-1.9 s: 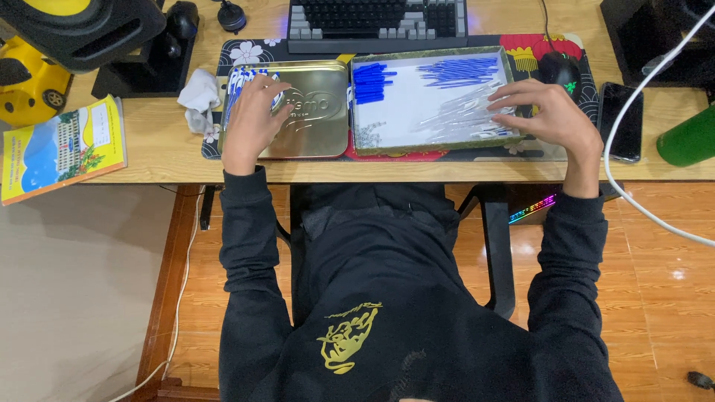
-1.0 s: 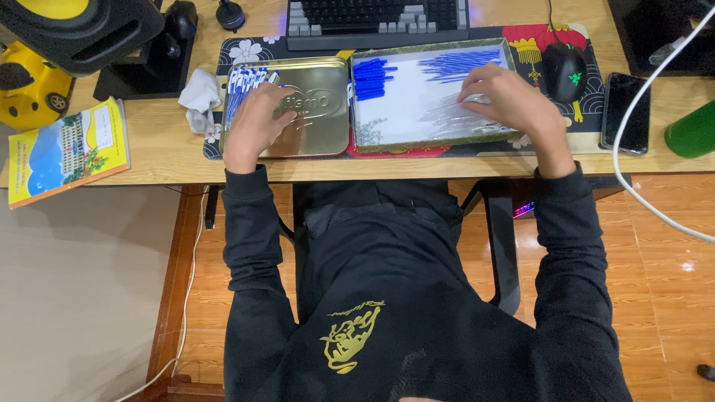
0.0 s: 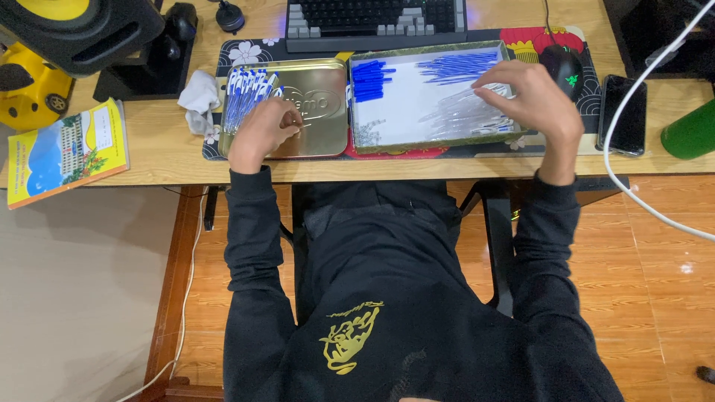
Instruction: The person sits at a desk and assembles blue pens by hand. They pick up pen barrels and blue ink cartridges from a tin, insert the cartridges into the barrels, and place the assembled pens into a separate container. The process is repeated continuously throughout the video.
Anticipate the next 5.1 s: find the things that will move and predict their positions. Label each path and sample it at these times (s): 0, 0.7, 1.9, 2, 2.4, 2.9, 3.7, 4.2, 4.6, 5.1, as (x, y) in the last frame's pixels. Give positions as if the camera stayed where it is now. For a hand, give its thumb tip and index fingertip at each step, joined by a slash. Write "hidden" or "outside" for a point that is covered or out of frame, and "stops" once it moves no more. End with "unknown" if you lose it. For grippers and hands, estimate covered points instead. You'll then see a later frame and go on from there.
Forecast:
clear pen barrel with white and blue label: hidden hidden hidden (275, 77) (360, 80) (378, 102) (388, 99) (388, 104) stops
blue pen cap: hidden hidden hidden (299, 63) (386, 41) (414, 61) (420, 66) (420, 74) stops
left hand: (297, 130)/(298, 128) (265, 107)/(252, 89) (261, 88)/(267, 97) (270, 79)/(277, 83) (349, 109)/(352, 96) (367, 123)/(373, 110) (370, 130)/(375, 110) stops
right hand: (476, 91)/(472, 88) (442, 109)/(439, 104) (429, 117)/(424, 114) (427, 116)/(422, 114) (386, 143)/(379, 142) (385, 145)/(379, 143) (388, 143)/(382, 143) (383, 149)/(381, 150) (385, 147)/(383, 153) (399, 141)/(397, 158)

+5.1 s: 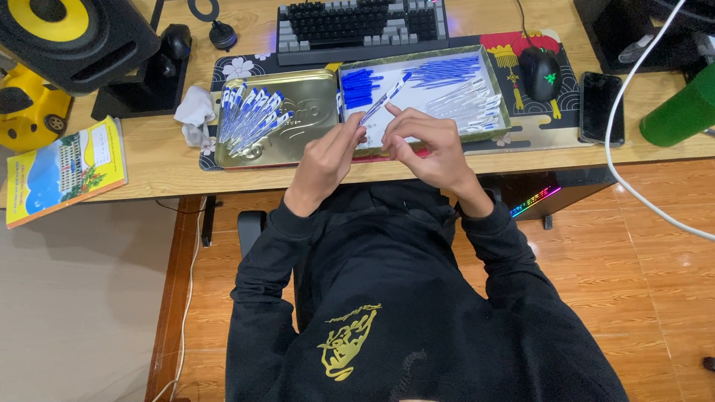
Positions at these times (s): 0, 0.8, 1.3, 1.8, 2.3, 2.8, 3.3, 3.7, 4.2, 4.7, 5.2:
clear pen barrel with white and blue label: (375, 107) (373, 109) (376, 112) (370, 108) (366, 120) (337, 107) (334, 107) (329, 108) (326, 109) (331, 112) (334, 118)
blue pen cap: (406, 77) (402, 76) (402, 80) (401, 87) (404, 110) (418, 81) (437, 68) (438, 13) (343, 69) (353, 75) hidden
thin blue ink cartridge: hidden hidden hidden hidden hidden (382, 91) (391, 82) (326, 111) (322, 112) (326, 115) (331, 121)
left hand: (358, 133)/(365, 113) (356, 132)/(364, 121) (364, 138)/(370, 118) (355, 131)/(360, 111) (341, 132)/(352, 124) (314, 118)/(327, 127) (306, 118)/(322, 126) (304, 118)/(319, 125) (302, 118)/(315, 126) (305, 119)/(317, 123) (310, 121)/(323, 130)
right hand: (386, 138)/(385, 154) (377, 142)/(378, 148) (377, 149)/(384, 159) (387, 137)/(392, 148) (415, 111)/(398, 107) (431, 83)/(426, 72) (433, 71)/(428, 61) (461, 7)/(448, 5) (345, 69)/(343, 66) (363, 70)/(363, 64) (360, 74)/(364, 64)

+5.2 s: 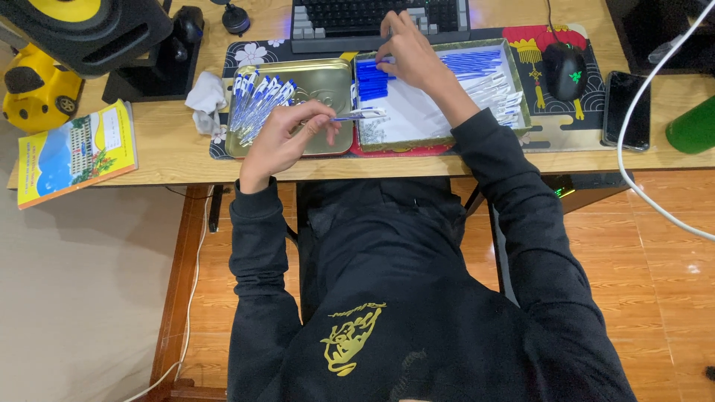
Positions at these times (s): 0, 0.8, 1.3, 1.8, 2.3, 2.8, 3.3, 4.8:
clear pen barrel with white and blue label: (352, 115) (354, 117) (352, 118) (351, 118) (346, 117) (344, 114) (334, 112) (328, 111)
thin blue ink cartridge: (349, 117) (351, 118) (349, 119) (348, 119) (346, 117) (351, 116) (391, 110) (454, 66)
left hand: (328, 117)/(340, 127) (330, 119)/(340, 124) (328, 120)/(338, 124) (326, 120)/(336, 123) (335, 120)/(347, 111) (327, 118)/(337, 113) (320, 114)/(328, 106) (317, 114)/(321, 104)
right hand: (377, 66)/(382, 56) (394, 86)/(391, 78) (388, 81)/(383, 67) (387, 66)/(386, 65) (370, 130)/(359, 126) (379, 120)/(372, 115) (413, 111)/(405, 108) (472, 62)/(470, 61)

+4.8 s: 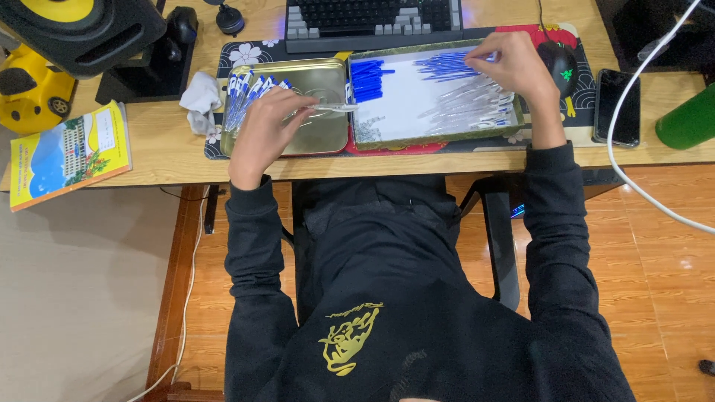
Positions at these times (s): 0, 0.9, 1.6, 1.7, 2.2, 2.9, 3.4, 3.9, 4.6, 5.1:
clear pen barrel with white and blue label: (325, 108) (376, 121) (482, 113) hidden hidden hidden hidden hidden hidden hidden
clear pen with blue cap: hidden hidden hidden hidden hidden (277, 109) (383, 125) (390, 120) (384, 117) (383, 104)
left hand: (314, 111)/(318, 102) (362, 127)/(372, 121) (294, 101)/(295, 87) (288, 104)/(290, 90) (286, 124)/(280, 102) (289, 106)/(287, 98) (380, 133)/(386, 123) (376, 135)/(380, 129) (371, 128)/(381, 125) (368, 124)/(374, 119)
right hand: (467, 60)/(465, 58) (387, 122)/(377, 118) (480, 117)/(476, 111) (481, 121)/(476, 111) (486, 118)/(481, 114) (472, 104)/(470, 101) (401, 130)/(389, 113) (415, 117)/(412, 108) (393, 136)/(391, 141) (387, 146)/(388, 153)

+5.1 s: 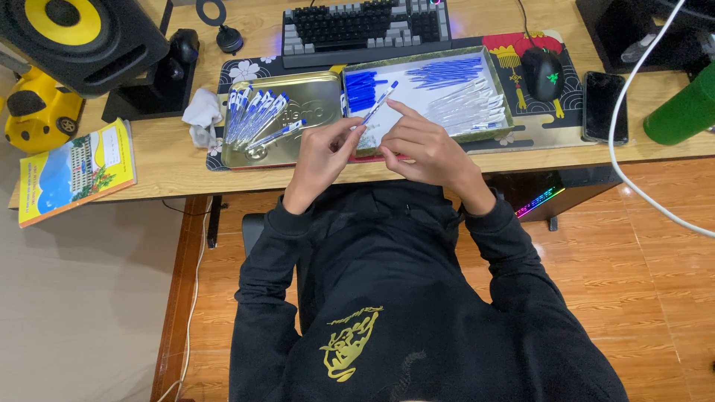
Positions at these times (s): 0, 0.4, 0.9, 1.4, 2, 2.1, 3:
left hand: (359, 128)/(365, 123) (362, 130)/(366, 123) (366, 135)/(368, 129) (372, 140)/(373, 133) (365, 136)/(366, 133) stops
right hand: (378, 148)/(380, 154) (370, 152)/(374, 160) (370, 155)/(379, 163) (374, 153)/(389, 165) (371, 163)/(388, 175) stops

